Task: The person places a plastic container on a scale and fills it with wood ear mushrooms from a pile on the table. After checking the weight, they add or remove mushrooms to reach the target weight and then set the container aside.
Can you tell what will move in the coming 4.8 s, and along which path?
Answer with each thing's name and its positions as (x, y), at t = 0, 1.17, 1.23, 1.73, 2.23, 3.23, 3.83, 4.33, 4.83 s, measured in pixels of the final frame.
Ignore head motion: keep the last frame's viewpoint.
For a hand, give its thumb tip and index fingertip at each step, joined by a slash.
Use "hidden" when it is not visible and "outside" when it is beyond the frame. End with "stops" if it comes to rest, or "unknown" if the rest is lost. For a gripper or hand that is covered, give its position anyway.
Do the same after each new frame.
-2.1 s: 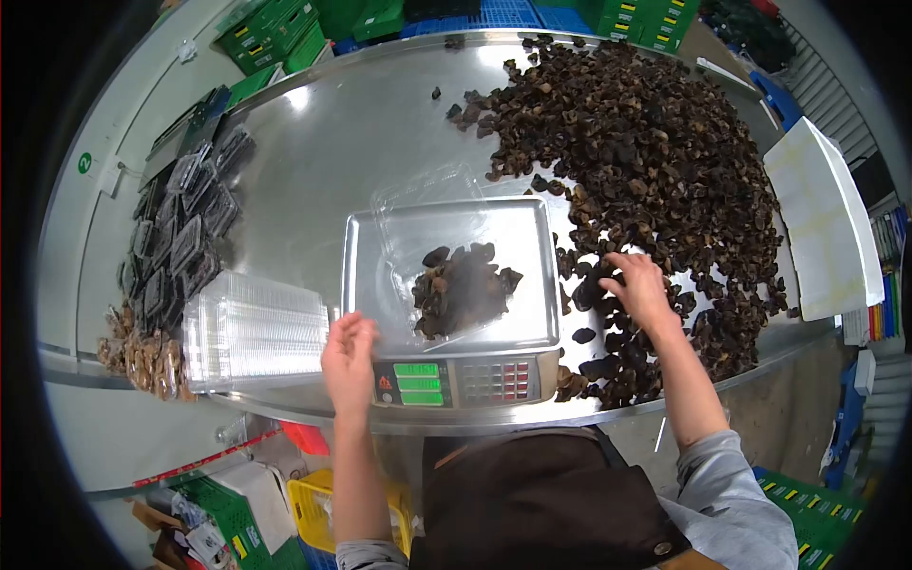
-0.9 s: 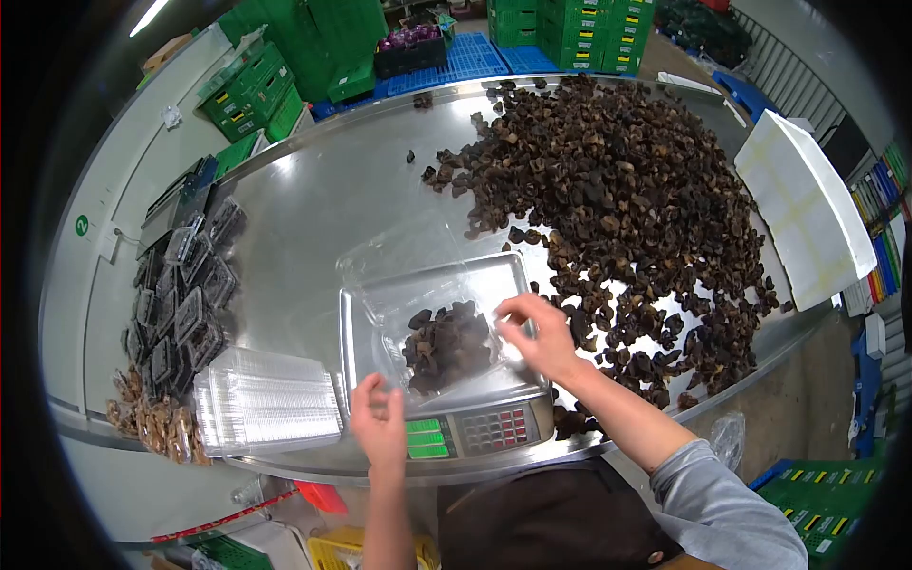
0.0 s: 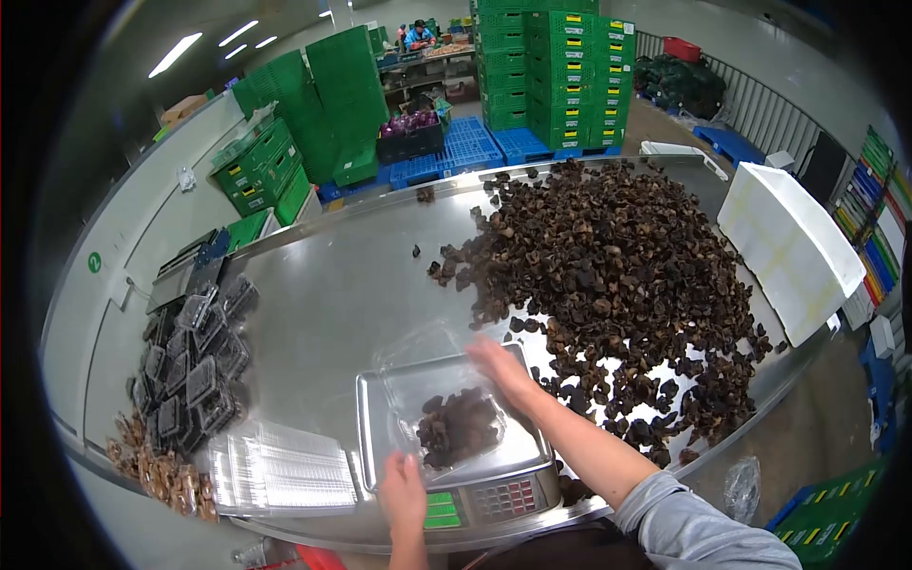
clear plastic clamshell container: (449, 419) (191, 366) (158, 367) (173, 321) hidden hidden hidden hidden hidden
clear plastic clamshell container: hidden hidden hidden (256, 464) (244, 452) (450, 413) stops
handful of wood ear mushrooms: hidden hidden hidden hidden hidden hidden (689, 406) (625, 404) (428, 432)
left hand: (409, 458)/(401, 453) (191, 436)/(195, 432) (194, 436)/(196, 431) (277, 484)/(269, 474) (345, 490)/(346, 479) (603, 460)/(598, 419) (620, 444)/(617, 395) (615, 426)/(614, 390) (427, 454)/(422, 416)
right hand: (485, 345)/(475, 342) (452, 440)/(452, 432) (444, 454)/(442, 446) (458, 466)/(453, 460) (546, 446)/(535, 445) (621, 431)/(621, 410) (683, 431)/(696, 383) (630, 419)/(623, 387) (447, 443)/(432, 411)

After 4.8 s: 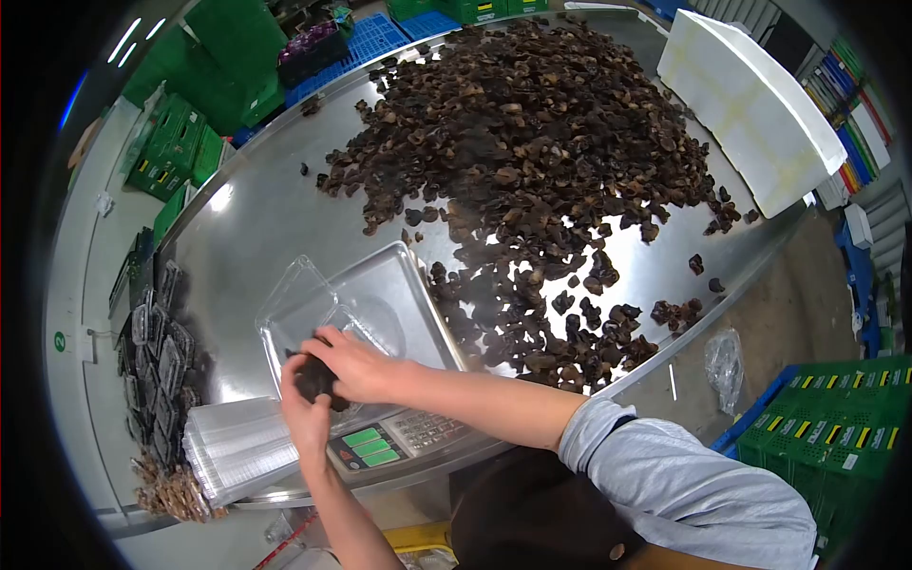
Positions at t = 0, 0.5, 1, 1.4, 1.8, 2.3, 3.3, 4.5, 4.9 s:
clear plastic clamshell container: (325, 331) (325, 331) (325, 331) (325, 331) (325, 331) (325, 331) (338, 350) (103, 427) hidden
handful of wood ear mushrooms: (316, 376) (344, 366) (344, 366) (344, 366) (344, 366) (344, 366) (344, 366) hidden hidden
small clump of wood ear mushrooms: hidden hidden (471, 289) (323, 344) (320, 353) hidden hidden hidden hidden
left hand: (324, 399)/(307, 360) (327, 410)/(301, 381) (289, 418)/(273, 405) (283, 387)/(278, 361) (307, 375)/(295, 355) (270, 426)/(270, 413) (339, 408)/(331, 397) (147, 454)/(153, 442) (225, 460)/(225, 479)
right hand: (339, 383)/(312, 352) (449, 286)/(430, 247) (472, 297)/(466, 283) (337, 342)/(328, 325) (376, 315)/(365, 294) (479, 287)/(477, 277) (387, 272)/(387, 244) (388, 376)/(382, 375) (419, 405)/(414, 402)

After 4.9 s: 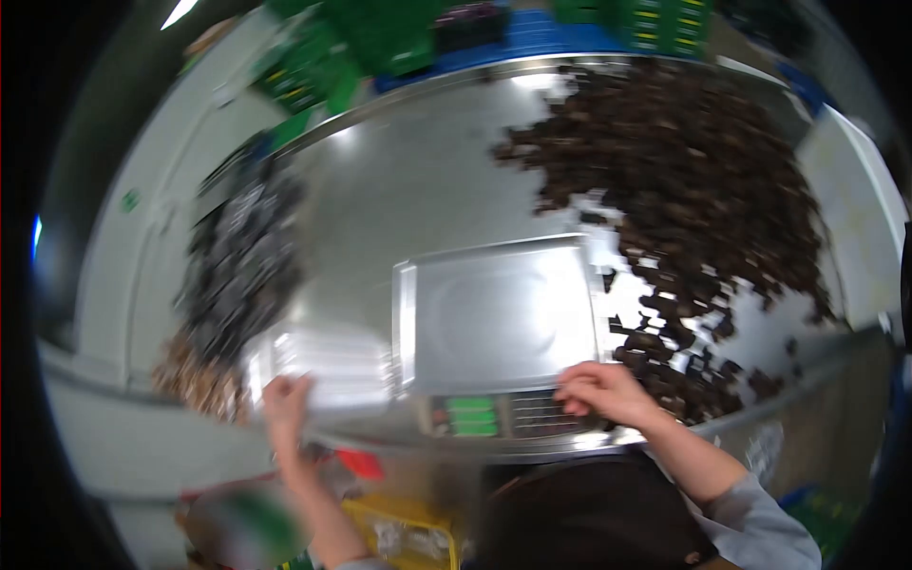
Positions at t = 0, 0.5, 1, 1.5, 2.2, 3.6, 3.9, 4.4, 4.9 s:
clear plastic clamshell container: (306, 366) (222, 369) (507, 315) stops
handful of wood ear mushrooms: hidden hidden hidden (661, 378) (659, 375) (516, 331) (519, 338) stops
left hand: (306, 378)/(295, 396) (267, 380)/(271, 378) (550, 401)/(552, 374) (656, 400)/(659, 358) (656, 397)/(651, 338) (511, 366)/(502, 323) (466, 370)/(446, 319) (496, 355)/(485, 321) (414, 367)/(420, 361)
right hand: (566, 388)/(557, 385) (613, 379)/(601, 375) (686, 214)/(695, 188) (670, 378)/(666, 357) (668, 349)/(672, 336) (544, 367)/(523, 327) (603, 322)/(598, 289) (597, 343)/(591, 319) (604, 316)/(612, 271)

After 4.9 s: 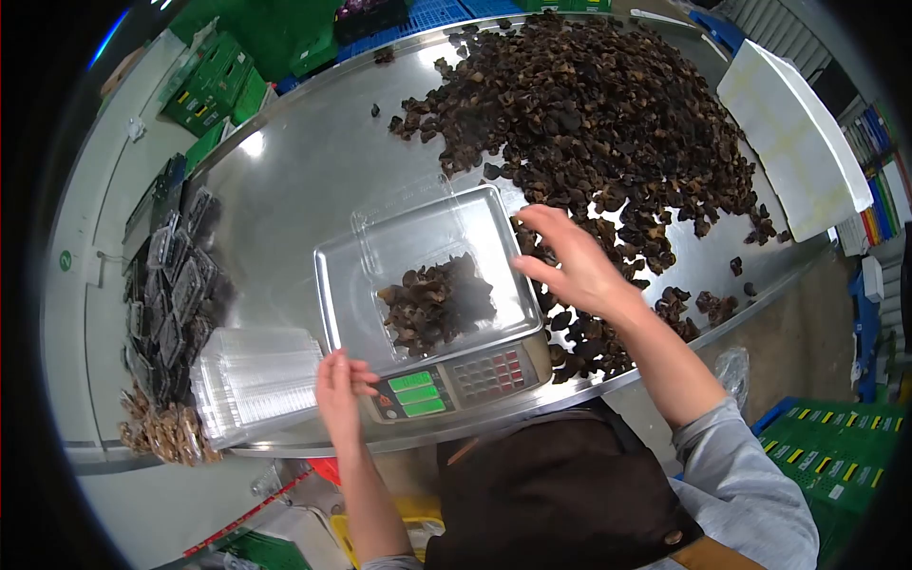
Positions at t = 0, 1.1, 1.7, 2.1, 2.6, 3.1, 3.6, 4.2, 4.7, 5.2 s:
clear plastic clamshell container: (428, 282) (162, 297) hidden hidden hidden hidden hidden hidden hidden hidden
clear plastic clamshell container: hidden hidden (244, 377) (158, 400) (442, 253) (440, 267) stops
handful of wood ear mushrooms: (435, 304) (151, 296) hidden hidden hidden hidden hidden hidden hidden hidden
handful of wood ear mushrooms: hidden hidden hidden hidden hidden (657, 321) (599, 292) (448, 292) stops
left hand: (340, 356)/(347, 349) (169, 371)/(173, 363) (240, 388)/(244, 400) (185, 407)/(187, 400) (493, 344)/(493, 312) (609, 356)/(612, 297) (598, 309)/(594, 260) (439, 325)/(422, 272) (377, 327)/(349, 292) (379, 338)/(365, 319)
right hand: (519, 259)/(519, 213) (486, 302)/(478, 296) (502, 346)/(497, 344) (534, 369)/(523, 367) (720, 273)/(732, 256) (660, 344)/(673, 293) (616, 309)/(606, 261) (477, 312)/(439, 260) (575, 234)/(571, 231) (582, 220)/(562, 211)

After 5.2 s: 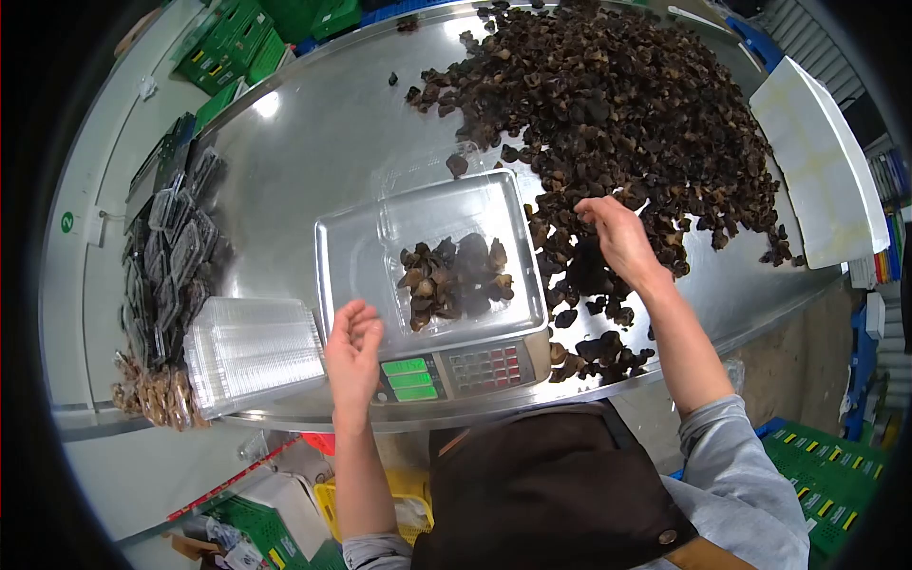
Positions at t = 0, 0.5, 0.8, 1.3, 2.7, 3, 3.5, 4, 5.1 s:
clear plastic clamshell container: (447, 259) (447, 259) (445, 257) (444, 257) (450, 279) (446, 279) (452, 276) (106, 257) (220, 166)
handful of wood ear mushrooms: (455, 279) (455, 279) (455, 279) (455, 279) (449, 273) (446, 273) (442, 266) (94, 270) hidden
left hand: (374, 323)/(361, 302) (387, 326)/(373, 309) (411, 321)/(401, 307) (389, 320)/(381, 309) (411, 335)/(405, 328) (341, 328)/(341, 325) (412, 311)/(405, 314) (137, 321)/(147, 315) (406, 344)/(404, 326)
right hand: (601, 219)/(581, 207) (448, 190)/(452, 165) (453, 168)/(453, 163) (615, 221)/(621, 211) (524, 289)/(517, 278) (544, 261)/(539, 247) (509, 260)/(509, 256) (522, 303)/(512, 299) (606, 257)/(604, 242)

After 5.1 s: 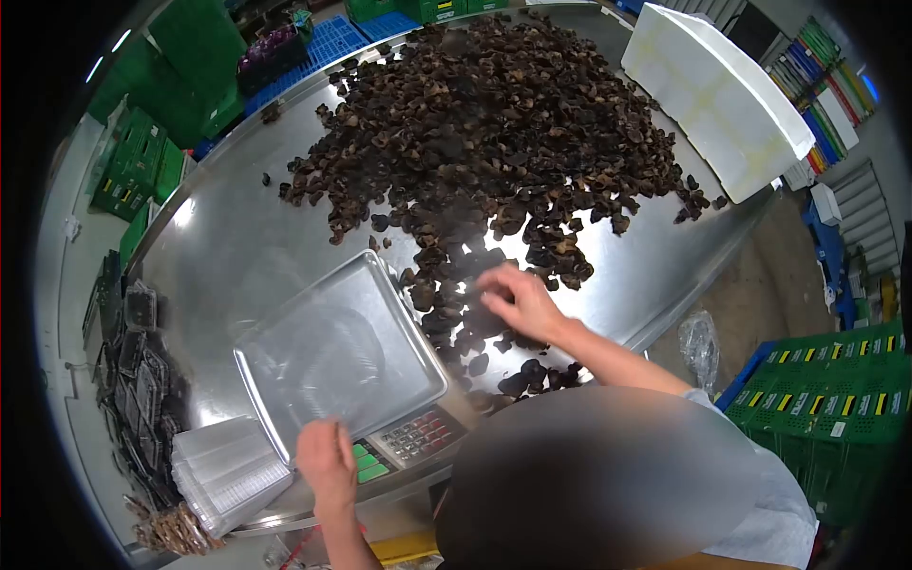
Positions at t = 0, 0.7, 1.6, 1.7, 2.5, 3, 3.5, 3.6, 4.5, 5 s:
clear plastic clamshell container: (314, 363) (337, 348) (337, 348) (337, 348) (337, 348) (337, 348) (337, 348) (337, 348) (334, 349) (343, 351)
handful of wood ear mushrooms: hidden (524, 324) (520, 333) (487, 343) (345, 369) stops
left hand: (330, 441)/(322, 426) (536, 364)/(502, 314) (520, 346)/(505, 312) (493, 352)/(469, 319) (332, 414)/(289, 376) (366, 386)/(330, 346) (285, 417)/(257, 391) (264, 430)/(251, 408) (332, 424)/(320, 409) (332, 423)/(322, 408)
right hand: (486, 300)/(481, 285) (529, 334)/(514, 304) (518, 346)/(512, 304) (484, 354)/(476, 306) (397, 340)/(381, 298) (373, 365)/(350, 340) (452, 301)/(447, 294) (464, 314)/(461, 298) (360, 287)/(355, 268) (378, 336)/(376, 328)

